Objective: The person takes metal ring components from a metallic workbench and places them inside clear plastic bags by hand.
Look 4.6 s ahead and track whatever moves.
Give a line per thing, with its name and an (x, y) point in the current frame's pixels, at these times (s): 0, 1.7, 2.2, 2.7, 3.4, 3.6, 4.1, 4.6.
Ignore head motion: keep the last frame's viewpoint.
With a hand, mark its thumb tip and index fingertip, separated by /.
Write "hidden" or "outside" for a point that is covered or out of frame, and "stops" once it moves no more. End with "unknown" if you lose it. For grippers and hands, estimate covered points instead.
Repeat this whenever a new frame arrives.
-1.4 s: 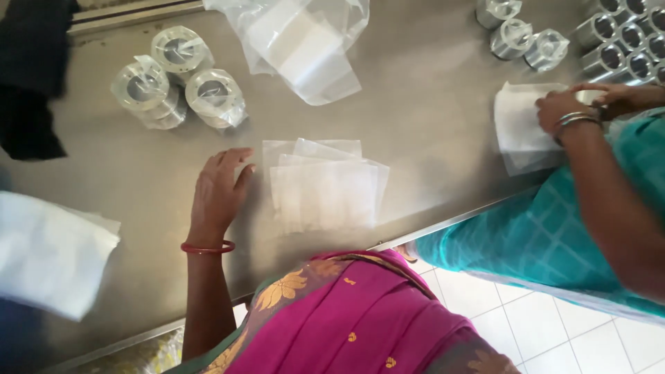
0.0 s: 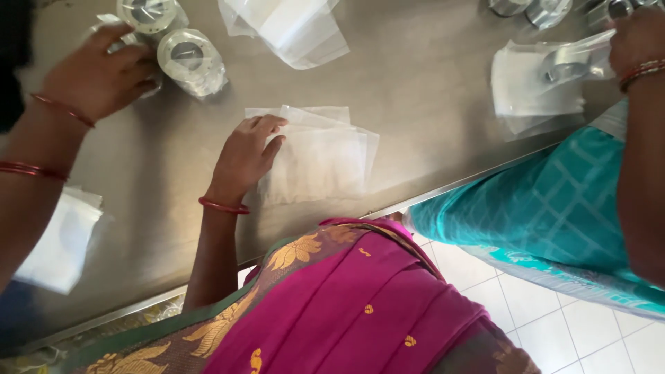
plastic-wrapped metal ring: hidden hidden (514, 33) (507, 23) (501, 39) stops
right hand: (621, 53)/(630, 47) (503, 26)/outside (533, 10)/outside (498, 28)/(512, 15) outside (377, 36)/(359, 38) outside (293, 18)/outside

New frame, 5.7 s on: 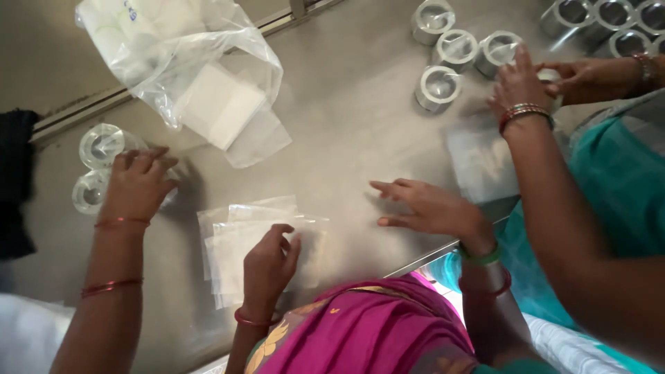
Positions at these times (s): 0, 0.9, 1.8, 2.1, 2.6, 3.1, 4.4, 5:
plastic-wrapped metal ring: (439, 88) (439, 88) (439, 88) (439, 88) (431, 82) (424, 102) hidden hidden
plastic-wrapped metal ring: (432, 21) (432, 21) (432, 21) (432, 21) (432, 21) (432, 21) (331, 50) (296, 135)
left hand: (296, 237)/(289, 230) (309, 249)/(299, 250) (288, 240)/(280, 245) (296, 242)/(288, 241) (300, 238)/(292, 242) (304, 239)/(297, 243) (287, 242)/(281, 249) (273, 257)/(268, 263)
right hand: (381, 225)/(370, 181) (385, 156)/(384, 123) (506, 149)/(507, 147) (384, 104)/(466, 25) (407, 89)/(470, 33) (409, 101)/(423, 76) (331, 73)/(319, 28) (298, 155)/(279, 116)

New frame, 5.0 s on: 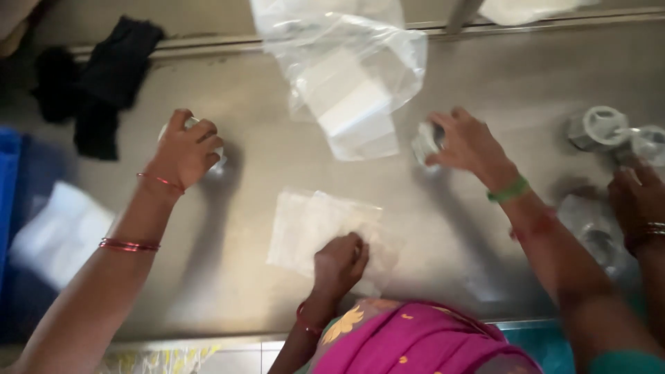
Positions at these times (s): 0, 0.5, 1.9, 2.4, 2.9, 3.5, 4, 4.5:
plastic-wrapped metal ring: (429, 143) (309, 172) (241, 105) stops
plastic-wrapped metal ring: (600, 128) (600, 128) (600, 128) (600, 128) (493, 160) (294, 158) (242, 144) (239, 144)
left hand: (366, 244)/(359, 248) (378, 245)/(369, 247) (379, 243)/(370, 245) (379, 249)/(371, 250) (382, 244)/(375, 245) (385, 239)/(376, 237) (386, 246)/(377, 245) (389, 238)/(379, 241)
right hand: (427, 162)/(428, 120) (318, 189)/(297, 158) unknown

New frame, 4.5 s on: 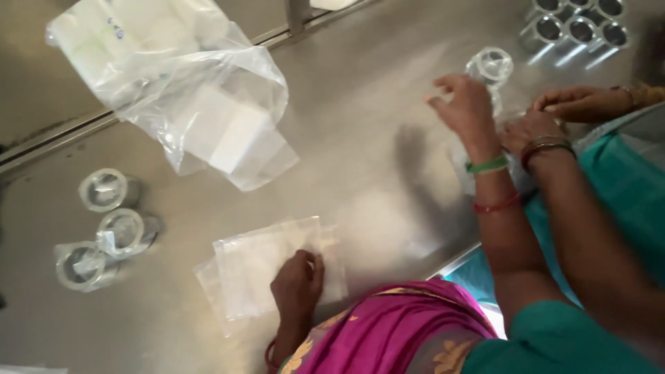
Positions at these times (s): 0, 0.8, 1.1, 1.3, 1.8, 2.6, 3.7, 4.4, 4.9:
plastic-wrapped metal ring: (490, 68) hidden hidden hidden (463, 63) (379, 125) (99, 220) stops
plastic-wrapped metal ring: hidden (304, 185) (185, 234) (136, 213) (153, 202) stops
plastic-wrapped metal ring: hidden hidden hidden hidden (483, 109) (483, 109) (483, 109) (369, 146) (214, 240)
left hand: (319, 257)/(313, 264) (317, 268)/(310, 272) (317, 269)/(308, 270) (318, 271)/(309, 273) (324, 263)/(317, 269) (323, 263)/(316, 268) (332, 262)/(326, 267) (335, 259)/(329, 260) (338, 254)/(330, 254)
right hand: (424, 100)/(435, 84) (312, 209)/(294, 173) (201, 252)/(162, 226) (169, 229)/(128, 202) (445, 66)/(459, 49) (371, 145)/(387, 125) (374, 103)/(378, 83) (351, 173)/(351, 139) (241, 250)/(220, 220)

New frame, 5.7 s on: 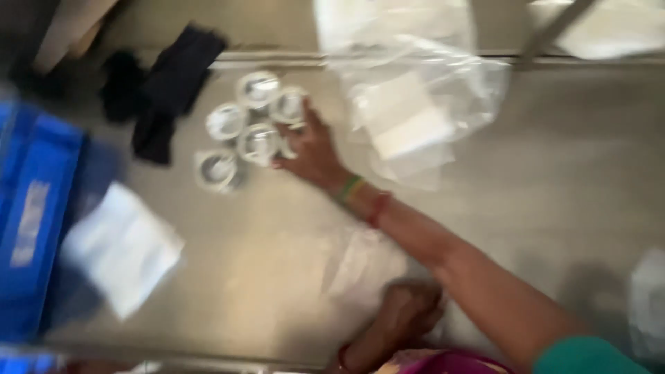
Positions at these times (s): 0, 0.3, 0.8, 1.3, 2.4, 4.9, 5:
plastic-wrapped metal ring: hidden hidden hidden hidden (465, 191) (302, 192) (302, 192)
shiny metal ring: hidden hidden hidden hidden hidden outside (631, 172)
left hand: (439, 305)/(433, 300) (439, 278)/(432, 277) (435, 286)/(425, 288) (440, 291)/(429, 291) (446, 287)/(434, 288) (424, 282)/(412, 280) (432, 289)/(422, 283)
right hand: (273, 168)/(274, 123) (322, 176)/(314, 142) (524, 244)/(522, 236) (549, 274)/(550, 269) (461, 206)/(483, 176) outside (623, 175)/outside

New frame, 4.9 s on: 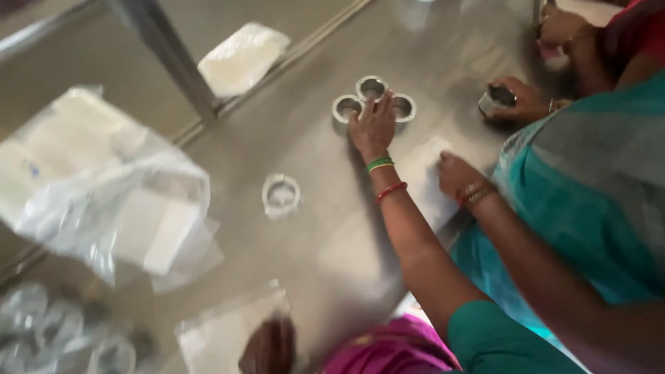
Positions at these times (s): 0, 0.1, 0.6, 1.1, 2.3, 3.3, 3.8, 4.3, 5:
shiny metal ring: hidden hidden (332, 254) (320, 338) (291, 325) (251, 279) stops
shiny metal ring: (400, 108) (387, 134) (337, 236) (337, 236) (337, 236) (337, 236) (326, 290) (298, 357) (284, 356)
shiny metal ring: (348, 110) (333, 138) (303, 227) stops
shiny metal ring: (372, 89) (356, 113) (317, 183) (317, 183) (317, 183) (317, 183) (317, 183) (317, 183) hidden
small clear plastic bag: (234, 332) (234, 332) (259, 322) (270, 332) (306, 331) (251, 279) stops
small clear plastic bag: hidden hidden hidden hidden outside outside (238, 372) outside (296, 370)
left hand: (288, 326)/(280, 333) (293, 327)/(283, 330) (295, 330)/(293, 325) (313, 326)/(313, 330) (298, 316)/(286, 298) (325, 353)/(316, 346) (316, 330)/(308, 330) (287, 330)/(285, 330) (298, 346)/(283, 317)
right hand: (357, 110)/(377, 92) (342, 137)/(359, 115) (323, 259)/(342, 219) (332, 322)/(324, 282) (319, 326)/(313, 322) (293, 219)/(299, 205) (328, 290)/(333, 247) (305, 336)/(317, 298) (329, 335)/(326, 329)

